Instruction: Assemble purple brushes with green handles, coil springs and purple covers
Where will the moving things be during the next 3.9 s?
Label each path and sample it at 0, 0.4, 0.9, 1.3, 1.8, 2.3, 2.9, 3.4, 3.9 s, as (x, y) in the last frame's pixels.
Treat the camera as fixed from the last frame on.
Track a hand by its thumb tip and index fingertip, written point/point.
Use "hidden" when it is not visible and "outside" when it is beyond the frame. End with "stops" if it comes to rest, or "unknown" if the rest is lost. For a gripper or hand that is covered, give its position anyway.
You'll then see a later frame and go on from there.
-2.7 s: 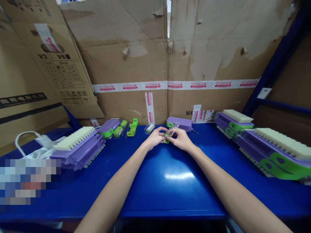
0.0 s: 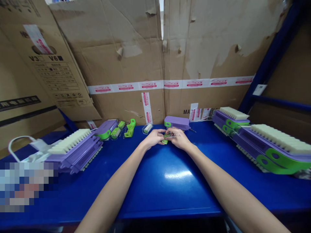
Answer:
metal coil spring: hidden (171, 129) (171, 131) (172, 134) (171, 131) (173, 135) (172, 136) (164, 127) (167, 127)
left hand: (168, 140)/(169, 133) (169, 140)/(170, 134) (167, 141)/(170, 134) (166, 142)/(171, 136) (166, 141)/(171, 134) (166, 142)/(171, 134) (166, 141)/(169, 132) (165, 139)/(166, 131) (163, 136)/(162, 130)

